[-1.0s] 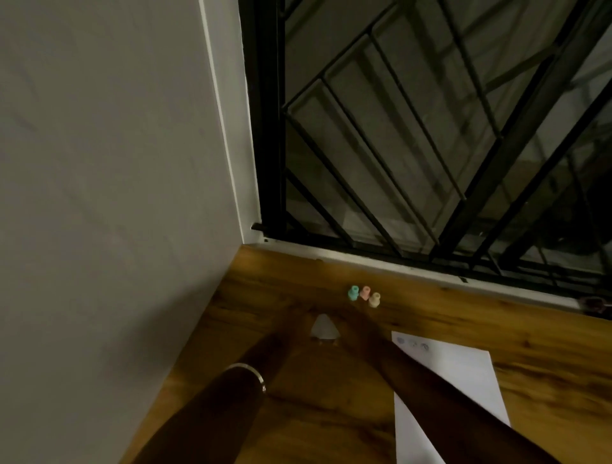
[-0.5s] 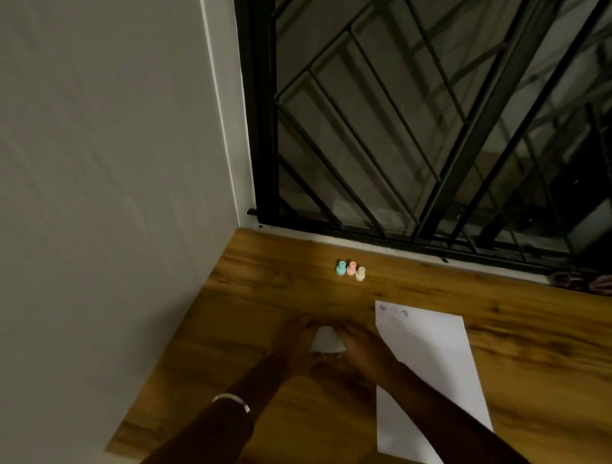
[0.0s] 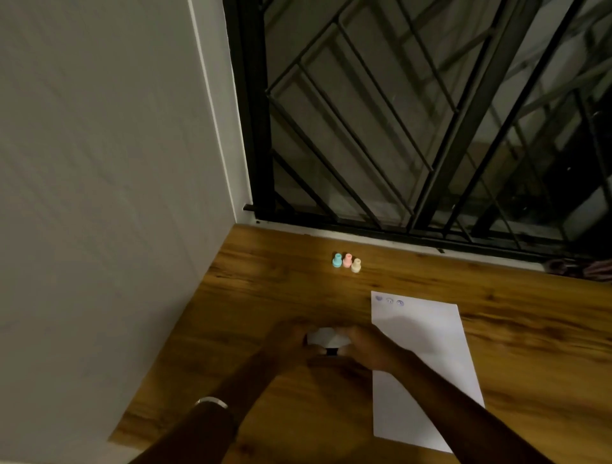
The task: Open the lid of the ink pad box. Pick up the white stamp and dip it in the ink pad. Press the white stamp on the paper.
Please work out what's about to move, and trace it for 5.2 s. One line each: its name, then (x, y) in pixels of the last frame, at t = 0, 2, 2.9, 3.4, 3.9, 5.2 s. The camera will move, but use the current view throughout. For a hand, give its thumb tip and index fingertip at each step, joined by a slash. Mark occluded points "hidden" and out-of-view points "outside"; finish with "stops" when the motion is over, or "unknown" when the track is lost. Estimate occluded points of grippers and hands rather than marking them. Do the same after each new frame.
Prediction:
dark blue ink pad box: (330, 351) (330, 348) (330, 348) (330, 348) (317, 345) (333, 343)
white ink pad lid: (328, 338) (325, 318) stops
small white stamp: (356, 265) (355, 264) (338, 304) (334, 321) (327, 344) (417, 311)
left hand: (325, 347)/(319, 325) (331, 282)/(334, 281) (336, 310)/(333, 311) (298, 316)/(298, 321) (320, 353)/(311, 332) (403, 323)/(392, 307)
right hand: (338, 350)/(331, 332) (353, 267)/(353, 255) (330, 302)/(331, 305) (335, 327)/(332, 314) (323, 348)/(322, 329) (414, 310)/(418, 302)

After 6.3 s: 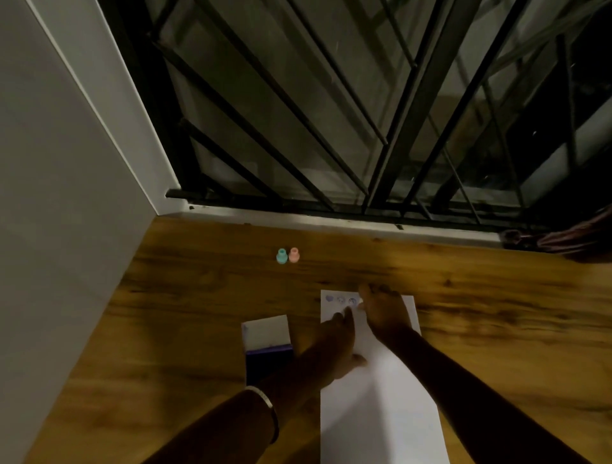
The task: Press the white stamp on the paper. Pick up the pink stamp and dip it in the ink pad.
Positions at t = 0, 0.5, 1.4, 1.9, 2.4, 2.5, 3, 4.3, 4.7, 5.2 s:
small white stamp: (361, 301) (361, 301) (310, 334) (301, 314) (293, 296) (301, 284) (304, 260) stops
small pink stamp: (294, 255) (294, 255) (294, 255) (294, 255) (294, 255) (294, 255) (294, 255) (270, 307) (257, 325) (268, 360)
left hand: (366, 358)/(350, 305) (366, 357)/(350, 305) (294, 316)/(312, 317) (281, 310)/(303, 320) (283, 278)/(296, 289) (280, 283)/(283, 285) (272, 269)/(275, 272) (263, 304)/(271, 312) (251, 326)/(253, 334) (240, 334)/(245, 344)
right hand: (359, 304)/(362, 294) (360, 304)/(362, 294) (315, 346)/(309, 337) (287, 356)/(288, 344) (295, 301)/(292, 288) (301, 288)/(299, 272) (310, 265)/(305, 253) (263, 306)/(263, 314) (254, 328)/(252, 329) (270, 370)/(260, 354)

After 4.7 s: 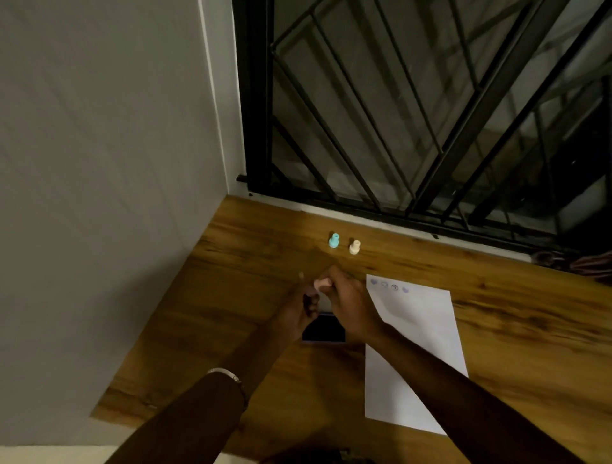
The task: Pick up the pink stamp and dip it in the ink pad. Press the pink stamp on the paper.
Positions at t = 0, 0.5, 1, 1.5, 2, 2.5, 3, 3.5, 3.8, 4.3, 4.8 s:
small pink stamp: (321, 284) (321, 321) (321, 324) (335, 316) (406, 299) (418, 289) (415, 291) (417, 290) (425, 278) (365, 296) (356, 283)
left hand: (311, 289)/(316, 293) (303, 293)/(303, 305) (308, 307)/(303, 308) (310, 306)/(304, 306) (376, 297)/(371, 290) (414, 347)/(405, 299) (414, 347)/(404, 300) (417, 346)/(406, 302) (416, 336)/(404, 298) (344, 287)/(355, 295) (337, 278)/(349, 290)
right hand: (322, 283)/(320, 284) (325, 327)/(317, 313) (313, 332)/(315, 313) (344, 332)/(338, 319) (409, 303)/(409, 294) (423, 292)/(421, 285) (416, 289)/(417, 283) (419, 292)/(417, 282) (426, 280)/(426, 274) (366, 298)/(364, 296) (340, 308)/(337, 300)

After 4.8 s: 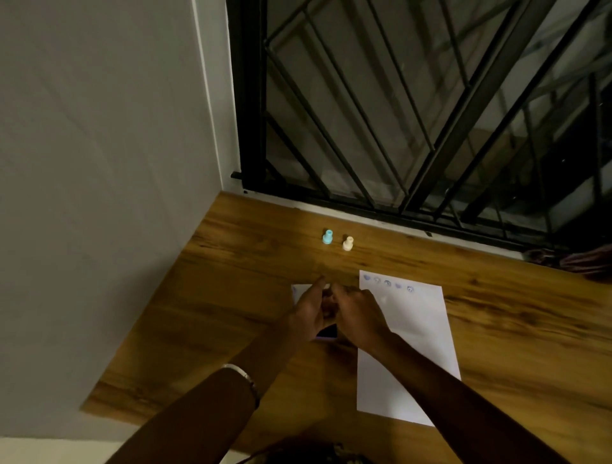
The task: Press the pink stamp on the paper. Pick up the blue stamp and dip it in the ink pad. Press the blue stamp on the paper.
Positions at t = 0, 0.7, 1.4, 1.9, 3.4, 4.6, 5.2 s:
dark blue ink pad box: (327, 331) (327, 331) (327, 331) (327, 331) (304, 324) (316, 324) (316, 324)
small pink stamp: (347, 279) (337, 266) (340, 242) stops
small blue stamp: (327, 236) (327, 236) (328, 236) (317, 238) hidden (427, 292) (420, 288)
left hand: (329, 273)/(341, 285) (314, 251)/(308, 251) (338, 237)/(324, 229) (326, 240)/(318, 236) (301, 306)/(294, 311) (420, 352)/(406, 314) (416, 371)/(409, 313)
right hand: (332, 303)/(329, 294) (337, 266)/(334, 265) (337, 236)/(339, 234) (335, 240)/(338, 229) (309, 321)/(304, 307) (422, 294)/(427, 287) (419, 291)/(421, 283)

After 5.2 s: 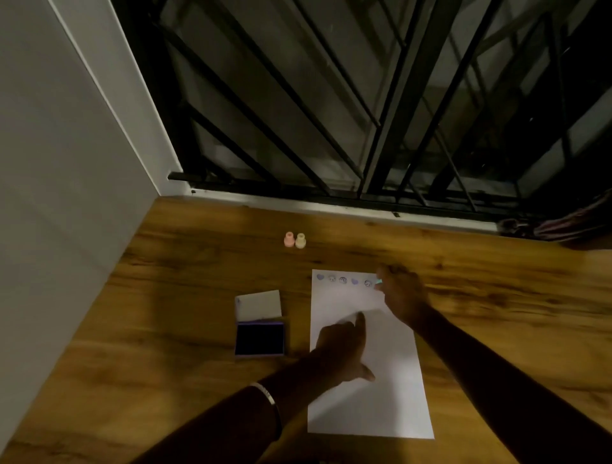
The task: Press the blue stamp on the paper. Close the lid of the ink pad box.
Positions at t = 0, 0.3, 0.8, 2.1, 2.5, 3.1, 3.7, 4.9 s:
small blue stamp: (379, 281) (376, 282) (381, 269) (266, 309) (262, 282) (272, 236) stops
left hand: (373, 377)/(365, 313) (373, 376)/(366, 313) (374, 377)/(365, 317) (264, 284)/(275, 288) (245, 263)/(262, 269) (246, 293)/(240, 279) (247, 292)/(240, 281) (231, 303)/(231, 288)
right hand: (378, 286)/(379, 276) (374, 286)/(376, 269) (377, 273)/(380, 267) (271, 320)/(266, 304) (262, 283)/(260, 278) (272, 238)/(271, 228) (275, 242)/(276, 219) (279, 299)/(279, 290)

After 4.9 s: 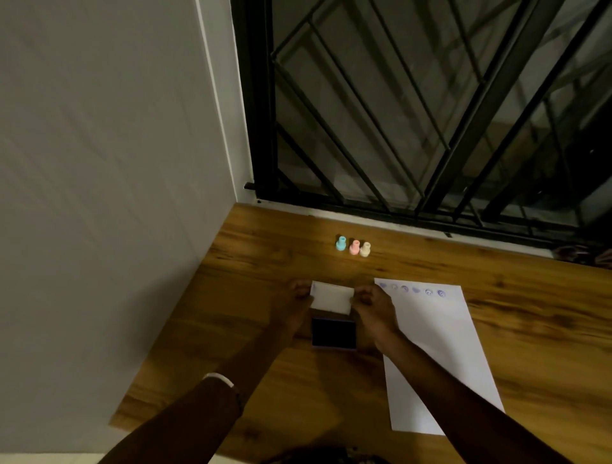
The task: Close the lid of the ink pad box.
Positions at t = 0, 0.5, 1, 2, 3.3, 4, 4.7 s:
dark blue ink pad box: (334, 334) (334, 334) (335, 348) (333, 346) (334, 344) (332, 336) (312, 271)
white ink pad lid: (332, 298) (337, 328) (336, 335) (332, 339) (335, 336) (332, 328) (311, 261)
left hand: (312, 297)/(310, 284) (308, 326)/(320, 326) (314, 346)/(324, 330) (317, 349)/(317, 322) (325, 348)/(322, 320) (322, 339)/(320, 308) (302, 270)/(301, 246)
right hand: (352, 298)/(353, 290) (360, 340)/(354, 336) (356, 353)/(351, 333) (346, 355)/(344, 332) (344, 352)/(345, 321) (341, 344)/(340, 317) (319, 272)/(321, 250)

